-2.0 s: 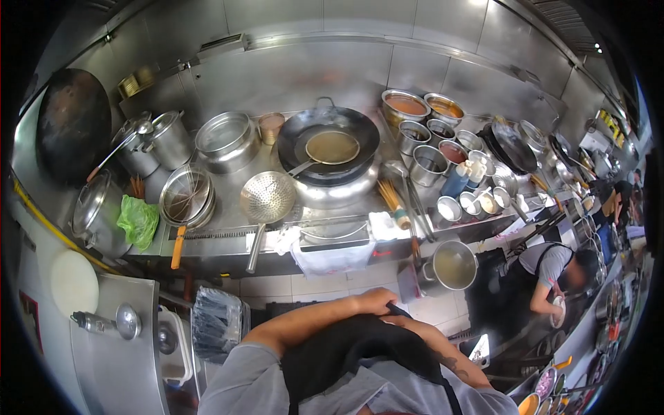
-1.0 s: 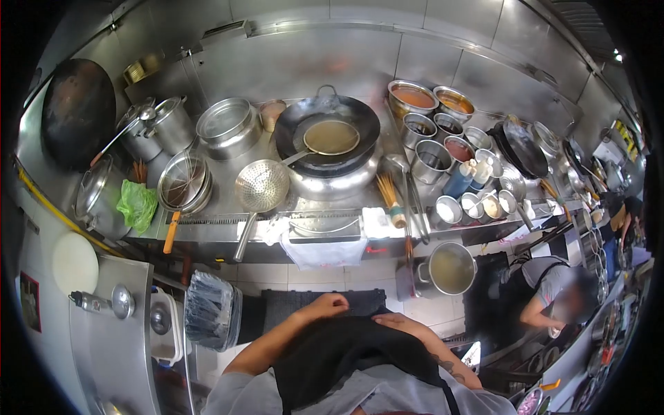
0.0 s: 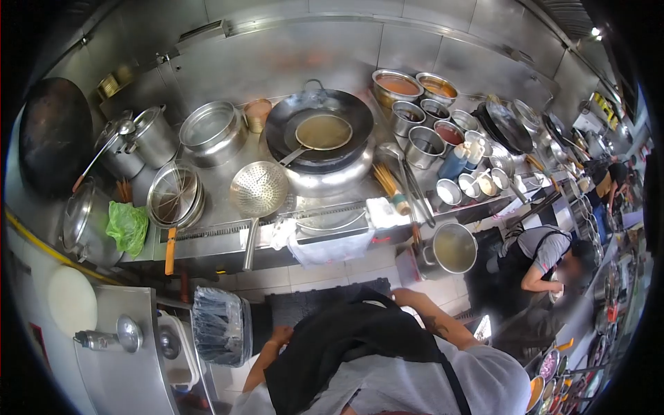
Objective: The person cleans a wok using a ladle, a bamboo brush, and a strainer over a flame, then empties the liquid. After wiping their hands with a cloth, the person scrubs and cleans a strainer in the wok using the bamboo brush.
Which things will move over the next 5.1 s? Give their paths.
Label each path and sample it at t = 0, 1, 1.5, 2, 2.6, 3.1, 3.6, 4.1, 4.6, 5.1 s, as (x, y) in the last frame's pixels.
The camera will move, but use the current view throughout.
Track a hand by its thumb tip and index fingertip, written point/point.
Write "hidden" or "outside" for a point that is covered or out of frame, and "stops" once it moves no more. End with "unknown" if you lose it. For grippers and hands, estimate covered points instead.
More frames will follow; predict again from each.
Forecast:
bamboo wok brush: (392, 190) (392, 190) (392, 190) (392, 190) (392, 190) (392, 190) (392, 190) (391, 185) (398, 178) (399, 135)
left hand: (293, 329)/(292, 331) (334, 336)/(330, 338) (336, 329)/(331, 332) (336, 332)/(333, 333) (335, 330)/(332, 334) (337, 334)/(333, 336) (334, 335)/(330, 338) (332, 323)/(330, 323) (286, 242)/(281, 237) (279, 173)/(273, 164)
right hand: (388, 307)/(388, 300) (422, 241)/(414, 249) (418, 242)/(415, 245) (425, 288)/(425, 290) (425, 288)/(426, 291) (429, 297)/(430, 300) (419, 284)/(418, 283) (397, 205)/(402, 196) (404, 179)/(398, 184) (410, 154)/(403, 153)

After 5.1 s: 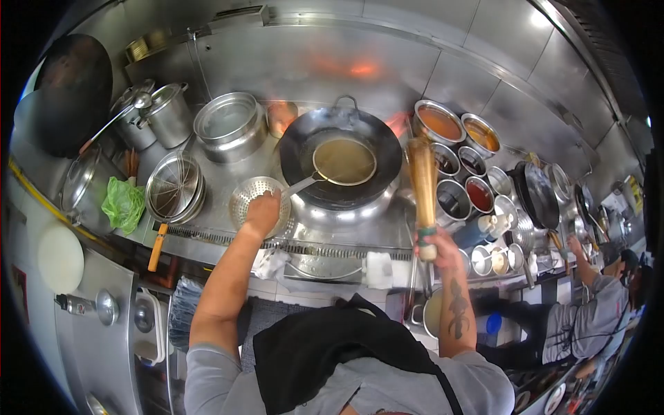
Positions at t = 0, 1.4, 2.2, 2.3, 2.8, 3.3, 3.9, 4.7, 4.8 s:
bamboo wok brush: (424, 199) (326, 157) (321, 156) (337, 149) (322, 163) (338, 166) (331, 163) (332, 151) (323, 158)
fine mesh strainer with metal handle: (343, 162) (326, 156) (329, 161) (329, 160) (325, 159) (326, 161) (325, 160) stops
left hand: (279, 207)/(275, 195) (270, 197)/(267, 189) (273, 202)/(270, 193) stops
right hand: (428, 233)/(421, 226) (335, 165)/(343, 165) (333, 167)/(339, 160) (343, 159)/(352, 155) (333, 169)/(343, 168) (348, 174)/(356, 170) (341, 169)/(348, 170) (341, 163)/(349, 158) (331, 169)/(340, 168)

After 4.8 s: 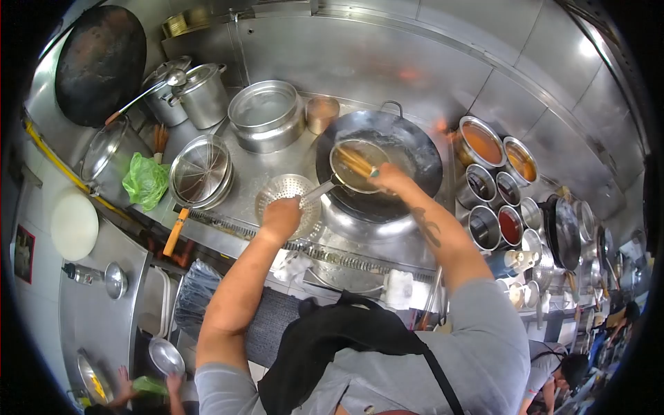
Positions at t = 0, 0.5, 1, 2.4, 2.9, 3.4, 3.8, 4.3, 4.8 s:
bamboo wok brush: (361, 165) (372, 181) (364, 185) (369, 168) (360, 170) (391, 175) (387, 156) (367, 176) (362, 168)
fine mesh strainer with metal handle: (359, 166) (358, 166) (360, 168) (367, 178) (363, 173) (364, 173) (363, 173) (370, 177) (370, 179)
right hand: (369, 180)/(379, 180) (389, 198)/(397, 190) (379, 199)/(388, 199) (382, 183)/(390, 177) (369, 186)/(377, 183) (407, 190)/(414, 184) (396, 174)/(403, 169) (381, 192)/(387, 185) (374, 187)/(382, 182)

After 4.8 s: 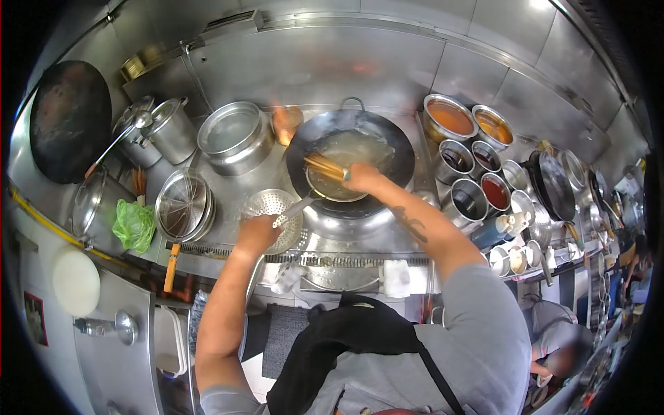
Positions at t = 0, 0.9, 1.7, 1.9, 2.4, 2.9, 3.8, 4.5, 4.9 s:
bamboo wok brush: (331, 169) (370, 174) (328, 172) (341, 190) (420, 185) (429, 261) (404, 191) (381, 183) (370, 186)
fine mesh strainer with metal handle: (338, 177) (332, 177) (331, 176) (331, 175) (343, 168) (365, 186) (354, 177) (348, 168) (344, 166)
left hand: (281, 229)/(277, 218) (272, 224)/(268, 214) (275, 224)/(270, 212) (272, 225)/(268, 212) (283, 221)/(279, 206) (291, 238)/(298, 234) (281, 231)/(282, 213) (283, 226)/(278, 211) (281, 222)/(276, 209)
right hand: (347, 185)/(354, 178) (389, 183)/(395, 172) (346, 187)/(352, 179) (362, 201)/(364, 196) (429, 215)/(436, 206) (419, 284)/(423, 282) (406, 223)/(416, 216) (398, 196)/(405, 192) (392, 200)/(398, 192)

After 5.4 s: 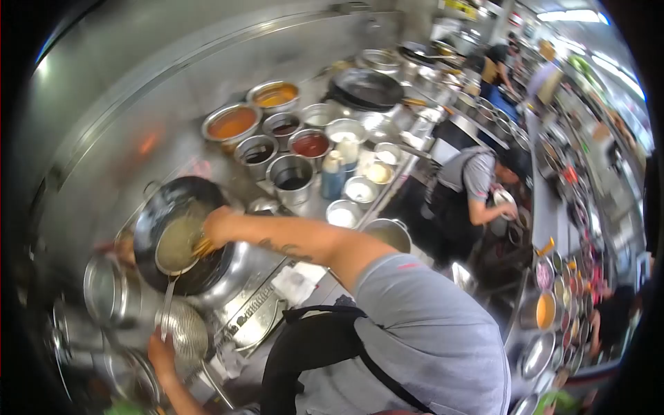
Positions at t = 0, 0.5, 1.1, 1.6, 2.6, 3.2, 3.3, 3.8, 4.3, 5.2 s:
bamboo wok brush: (204, 247) (199, 260) (213, 252) (210, 246) (174, 244) (199, 227) (199, 237) (175, 237) (173, 262) (265, 229)
fine mesh strainer with metal handle: (179, 245) (179, 249) (182, 257) (184, 263) (168, 252) (171, 253) (172, 252) (169, 256) (165, 256) (172, 246)
left hand: (168, 336)/(157, 326) (159, 335)/(147, 324) (174, 341)/(160, 337) (183, 353)/(169, 350) (192, 331)/(180, 325) (191, 333)/(179, 326) (190, 332)/(178, 327) (194, 337)/(182, 331) (194, 335)/(182, 329) (200, 319)/(187, 310)
right hand: (220, 244)/(221, 237) (221, 261)/(219, 250) (229, 257)/(230, 245) (225, 248)/(225, 239) (189, 245)/(191, 238) (215, 226)/(217, 217) (217, 231)/(218, 222) (191, 238)/(192, 229) (185, 261)/(190, 252) (288, 246)/(293, 239)

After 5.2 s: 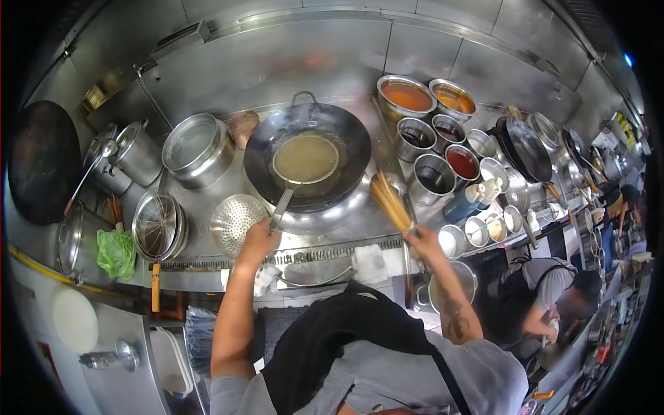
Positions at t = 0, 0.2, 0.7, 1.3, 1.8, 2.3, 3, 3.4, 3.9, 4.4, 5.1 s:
bamboo wok brush: (394, 205) (386, 226) (382, 249) (382, 249) (382, 249) (381, 241) (379, 230) (384, 226) (311, 157) (287, 131) (284, 158)
fine mesh strainer with metal handle: (305, 159) (309, 159) (315, 161) (285, 140) (254, 152) (287, 173) (293, 162) (282, 162) (276, 177) stops
left hand: (277, 233)/(271, 218) (292, 230)/(287, 222) (357, 275)/(362, 262) (285, 326)/(290, 314) (253, 331)/(260, 322) (274, 263)/(285, 256) (259, 228)/(261, 227) (249, 226)/(243, 215) (230, 233)/(226, 219) (231, 231)/(228, 220) (236, 233)/(232, 219)
right hand: (405, 234)/(409, 231) (393, 247)/(400, 242) (358, 206)/(353, 208) (341, 198)/(338, 194) (323, 206)/(320, 196) (299, 226)/(300, 221) (382, 250)/(393, 241) (389, 230)/(389, 236) (340, 183)/(339, 159) (323, 140)/(325, 128) (302, 170)/(312, 165)

